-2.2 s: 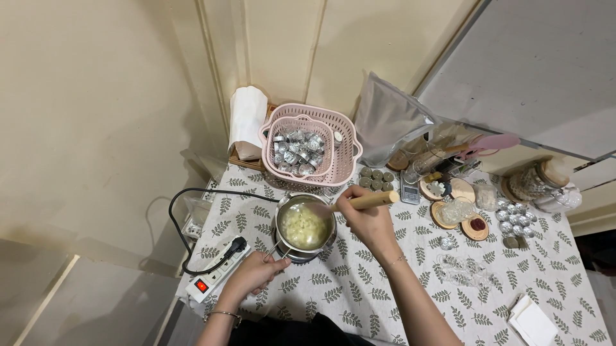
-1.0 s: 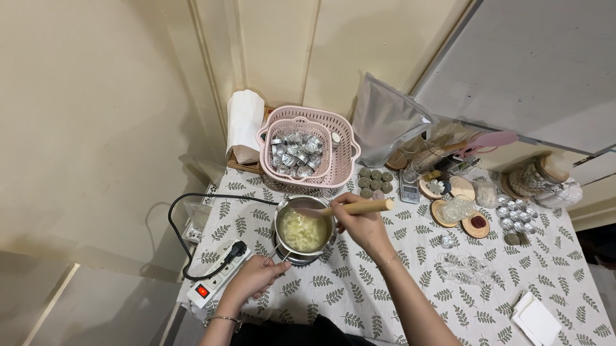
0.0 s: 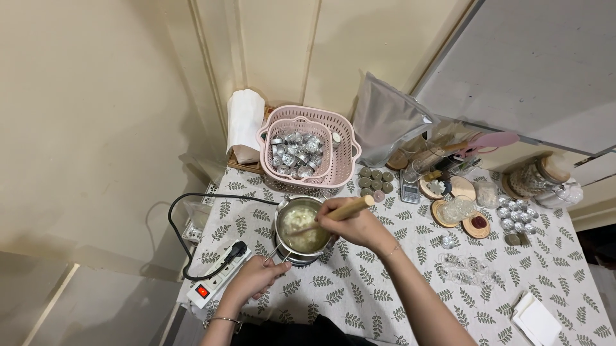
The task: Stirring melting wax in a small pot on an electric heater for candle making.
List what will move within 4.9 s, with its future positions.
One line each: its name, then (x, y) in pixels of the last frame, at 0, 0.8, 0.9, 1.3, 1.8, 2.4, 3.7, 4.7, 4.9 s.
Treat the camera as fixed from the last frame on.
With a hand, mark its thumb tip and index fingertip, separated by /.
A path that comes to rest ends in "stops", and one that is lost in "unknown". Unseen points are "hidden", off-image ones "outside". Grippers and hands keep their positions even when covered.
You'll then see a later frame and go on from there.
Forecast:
pink spatula with wooden handle: (332, 216) (329, 207) (328, 203) (343, 203) (359, 207) (336, 220) (349, 216) (354, 228) (345, 230)
right hand: (320, 219)/(319, 218) (324, 221)/(315, 215) (321, 217)/(315, 210) (330, 204)/(339, 211) (345, 203)/(349, 209) (326, 227)/(325, 223) (343, 214)/(341, 213) (343, 228)/(341, 224) (334, 231)/(331, 228)

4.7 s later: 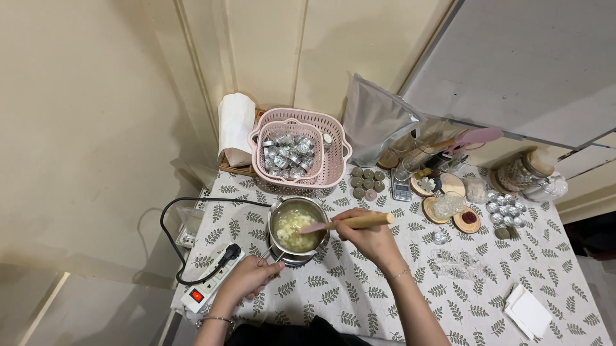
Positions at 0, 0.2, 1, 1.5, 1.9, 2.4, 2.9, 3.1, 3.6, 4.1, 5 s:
pink spatula with wooden handle: (346, 224) (337, 226) (336, 228) (339, 229) (341, 228) (342, 232) (339, 236) (326, 232) (330, 233) (333, 229) (333, 225)
right hand: (336, 225)/(334, 221) (327, 227)/(324, 225) (328, 225)/(328, 226) (328, 229)/(328, 230) (328, 227)/(329, 230) (329, 231)/(330, 235) (327, 237)/(329, 239) (315, 236)/(314, 233) (319, 239)/(317, 232) (319, 232)/(321, 230) (320, 227)/(326, 229)

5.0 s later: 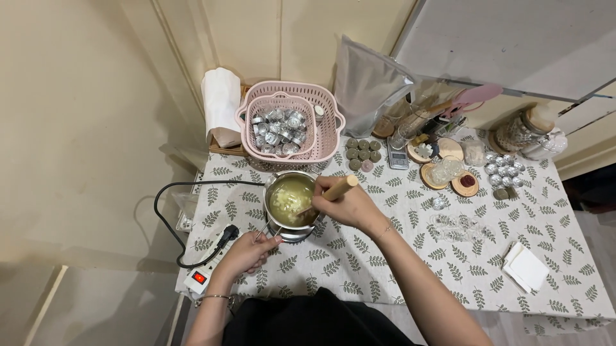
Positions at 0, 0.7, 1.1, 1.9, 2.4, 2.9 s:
left hand: (280, 237)/(264, 250) (281, 237)/(262, 251) (282, 237)/(265, 251) (283, 237)/(268, 254) (277, 244)/(267, 254) (273, 253)/(263, 260)
right hand: (315, 200)/(321, 201) (306, 196)/(310, 196) (306, 199)/(310, 199) (315, 199)/(320, 201) (317, 200)/(320, 202) (319, 192)/(322, 192)

